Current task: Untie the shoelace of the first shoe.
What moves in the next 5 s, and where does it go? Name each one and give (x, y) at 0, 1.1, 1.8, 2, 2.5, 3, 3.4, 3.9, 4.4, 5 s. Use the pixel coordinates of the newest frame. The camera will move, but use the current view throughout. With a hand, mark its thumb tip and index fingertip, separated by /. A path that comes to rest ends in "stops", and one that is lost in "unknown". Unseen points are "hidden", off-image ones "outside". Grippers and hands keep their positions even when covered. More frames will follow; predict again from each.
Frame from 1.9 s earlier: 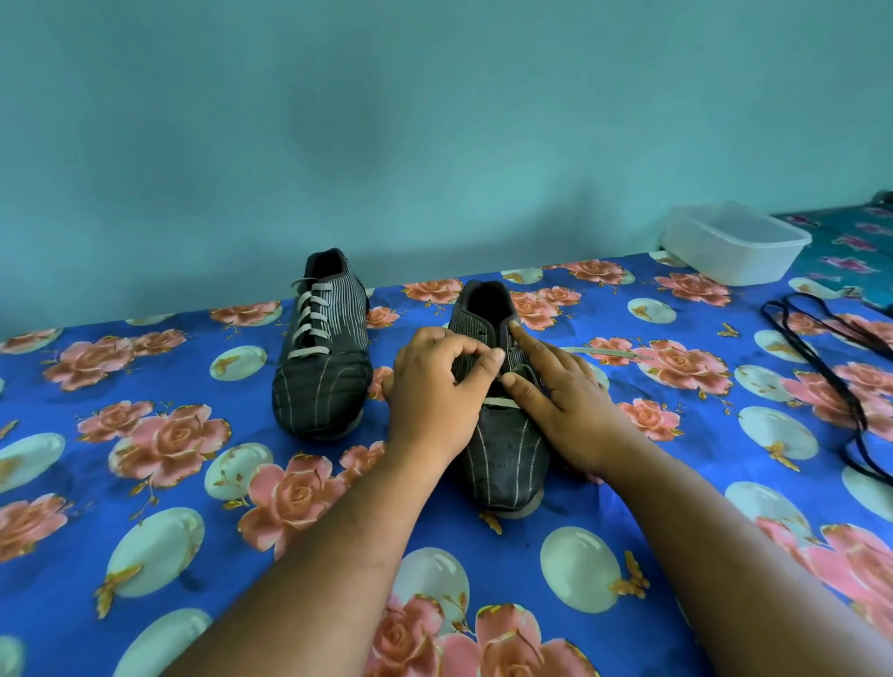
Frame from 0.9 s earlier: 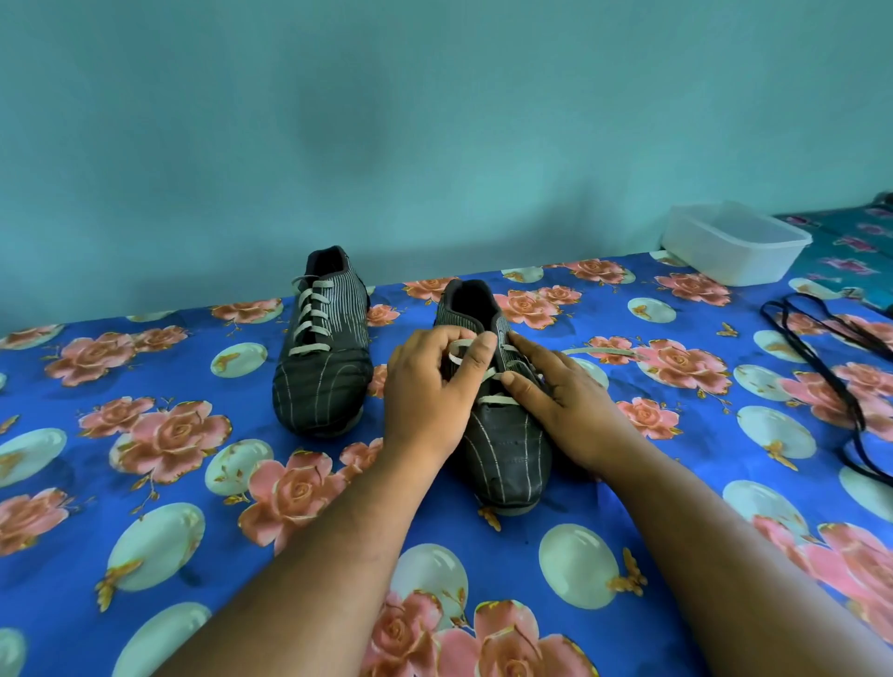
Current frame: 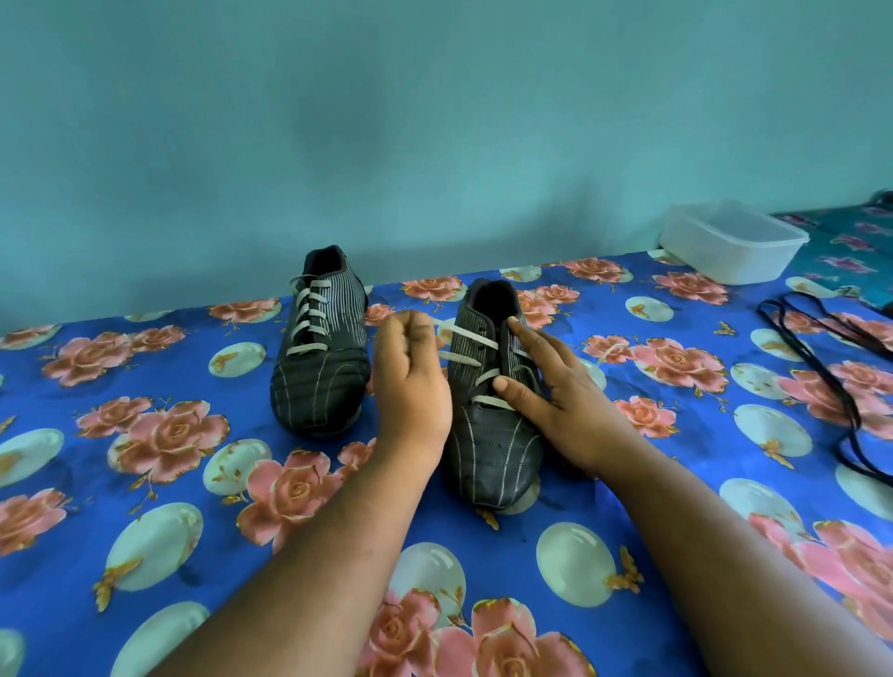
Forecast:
black striped shoe: (493, 395) (497, 395) (496, 396) (493, 396) (497, 396) (493, 394) (497, 393) (505, 382) stops
white shoelace: (473, 360) (495, 366) (489, 369) (471, 361) (489, 370) (472, 363) (487, 376) (496, 365) (498, 364) (504, 366)
left hand: (419, 314)/(434, 322) (498, 336)/(489, 336) (483, 348)/(484, 343) (422, 320)/(431, 320) (479, 345)/(474, 353) (414, 343)/(408, 326) (465, 356)/(466, 348) (484, 366)/(469, 323) (484, 367)/(468, 324) (486, 368)/(476, 321)
right hand: (501, 378)/(512, 314) (505, 377)/(515, 315) (504, 381)/(513, 318) (501, 380)/(514, 316) (504, 380)/(514, 316) (498, 379)/(515, 322) (516, 376)/(534, 361) (510, 364)/(513, 363) (507, 361)/(518, 382) (526, 352)/(523, 366)

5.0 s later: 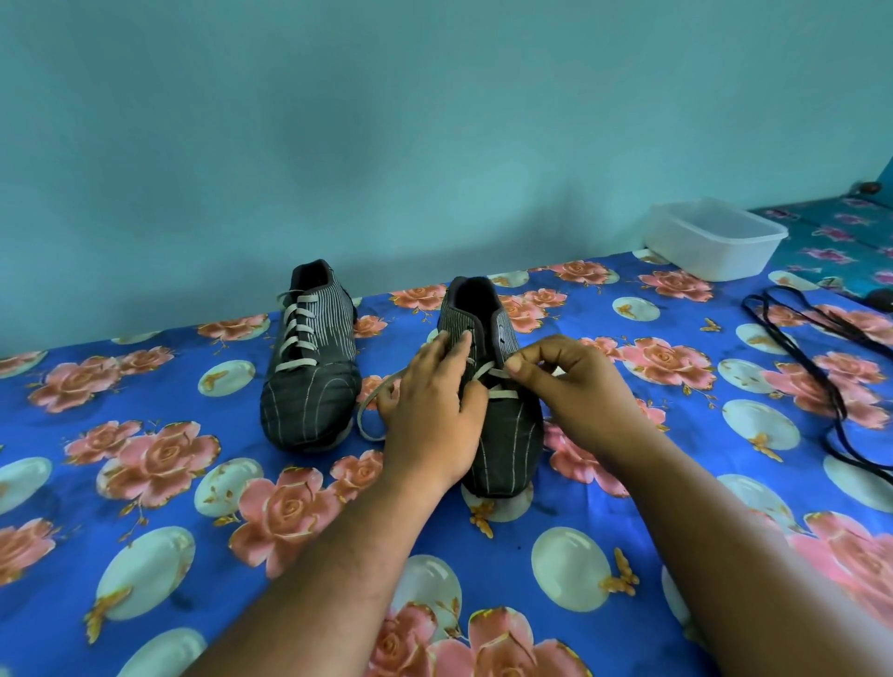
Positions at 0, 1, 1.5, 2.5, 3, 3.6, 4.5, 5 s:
white shoelace: (493, 373) (519, 371) (518, 373) (525, 366) (507, 367) (513, 370) (509, 387) (495, 380)
left hand: (475, 375)/(464, 329) (476, 374)/(469, 334) (472, 376)/(465, 333) (475, 376)/(467, 335) (482, 374)/(474, 332) (475, 376)/(472, 335) (500, 371)/(495, 372) (467, 358)/(477, 375)
right hand: (513, 358)/(511, 372) (562, 326)/(568, 331) (552, 322)/(553, 333) (565, 329)/(581, 312) (521, 347)/(526, 356) (537, 344)/(536, 356) (521, 376)/(517, 335) (497, 407)/(510, 332)

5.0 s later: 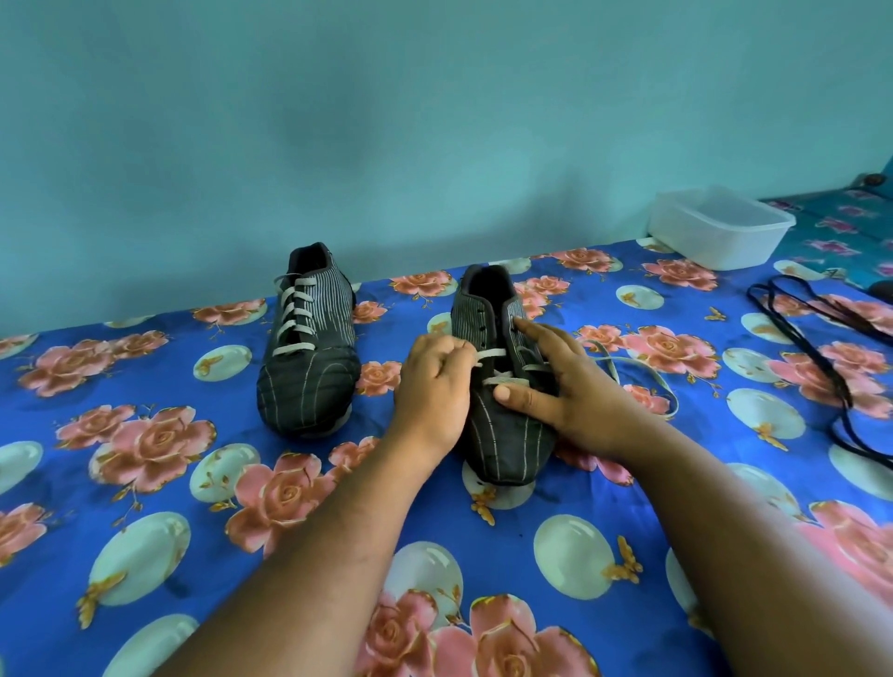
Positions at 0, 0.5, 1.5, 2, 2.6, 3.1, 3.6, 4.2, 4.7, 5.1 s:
white shoelace: (498, 366) (495, 365) (491, 359) (499, 365) (492, 355) (487, 357) (490, 362) (481, 352) (481, 354) (499, 362)
left hand: (470, 343)/(480, 361) (462, 347)/(460, 376) (463, 341)/(463, 337) (482, 347)/(479, 352) (486, 333)/(478, 335) (472, 332)/(478, 358) (461, 319)/(463, 310) (416, 316)/(408, 308) (415, 316)/(420, 323) (502, 346)/(487, 336)

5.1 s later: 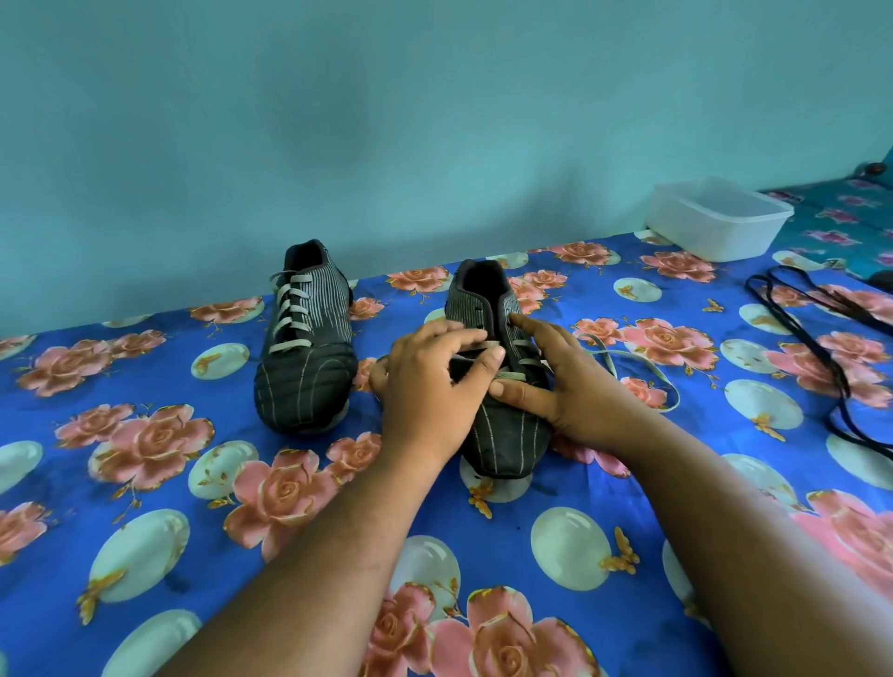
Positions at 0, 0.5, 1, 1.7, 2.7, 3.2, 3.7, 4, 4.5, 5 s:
black striped shoe: (500, 370) (496, 369) (475, 374) (481, 366) (493, 374) (496, 370) (500, 370) stops
white shoelace: (495, 356) (477, 347) (452, 343) (470, 358) (492, 377) (496, 365) (504, 360) (518, 360) (523, 353) (534, 346)
left hand: (498, 340)/(483, 330) (413, 306)/(398, 296) (399, 312)/(412, 314) (449, 342)/(457, 311) (475, 349)/(460, 319) (494, 367)/(461, 306) (489, 370)/(456, 305) (491, 371)/(461, 307) stops
right hand: (494, 387)/(511, 313) (494, 387)/(510, 313) (491, 391)/(495, 330) (495, 367)/(489, 348) (505, 363)/(506, 375) (498, 366)/(486, 359) (502, 330)/(503, 370) (517, 326)/(515, 371) (529, 317)/(531, 348) (564, 289)/(559, 326)

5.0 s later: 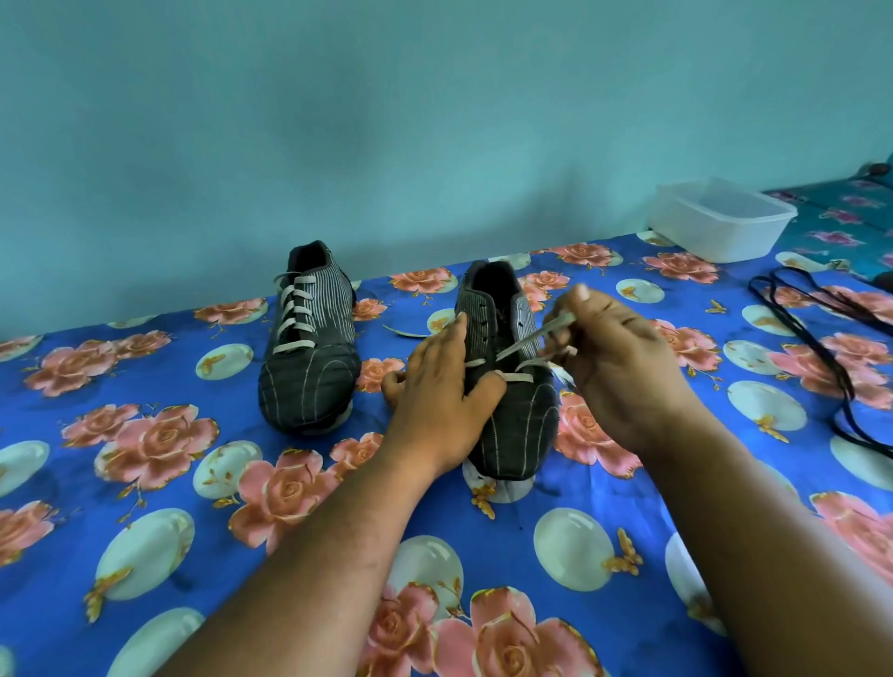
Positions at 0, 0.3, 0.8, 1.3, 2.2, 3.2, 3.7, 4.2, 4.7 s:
white shoelace: (537, 348) (520, 363) (555, 348) (516, 358) (509, 359) (513, 359) stops
left hand: (493, 370)/(465, 312) (494, 372)/(465, 312) (494, 372)/(465, 314) (494, 373)/(464, 313) (494, 372)/(465, 314) (493, 372)/(465, 312) (494, 372)/(470, 311) (502, 372)/(505, 370) (507, 371)/(513, 379)
right hand: (568, 290)/(562, 327) (523, 327)/(538, 353) (623, 271)/(619, 291) (514, 352)/(524, 353) (510, 353)/(527, 361) (515, 346)/(522, 357) (569, 341)/(570, 300) (523, 355)/(540, 352) (517, 379)/(515, 333)

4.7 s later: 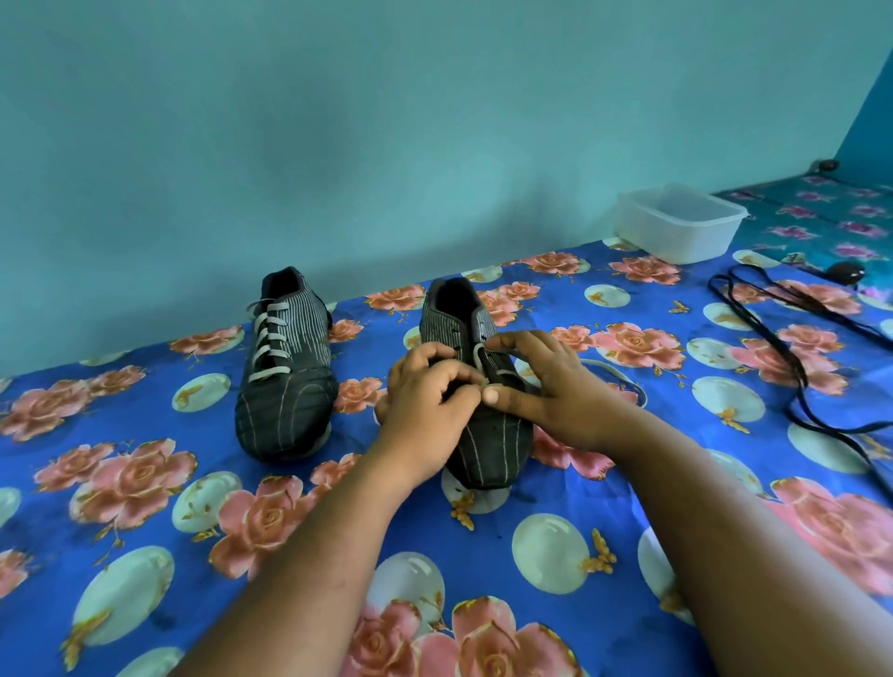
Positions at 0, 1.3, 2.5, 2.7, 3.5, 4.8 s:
white shoelace: (486, 366) (473, 370) (455, 372) (469, 375) (482, 374) (480, 374)
left hand: (479, 383)/(485, 391) (452, 353)/(461, 373) (380, 338)/(389, 340) (454, 342)/(446, 331) (466, 362)/(454, 346) (467, 354)/(453, 342)
right hand: (486, 392)/(485, 346) (480, 404)/(488, 342) stops

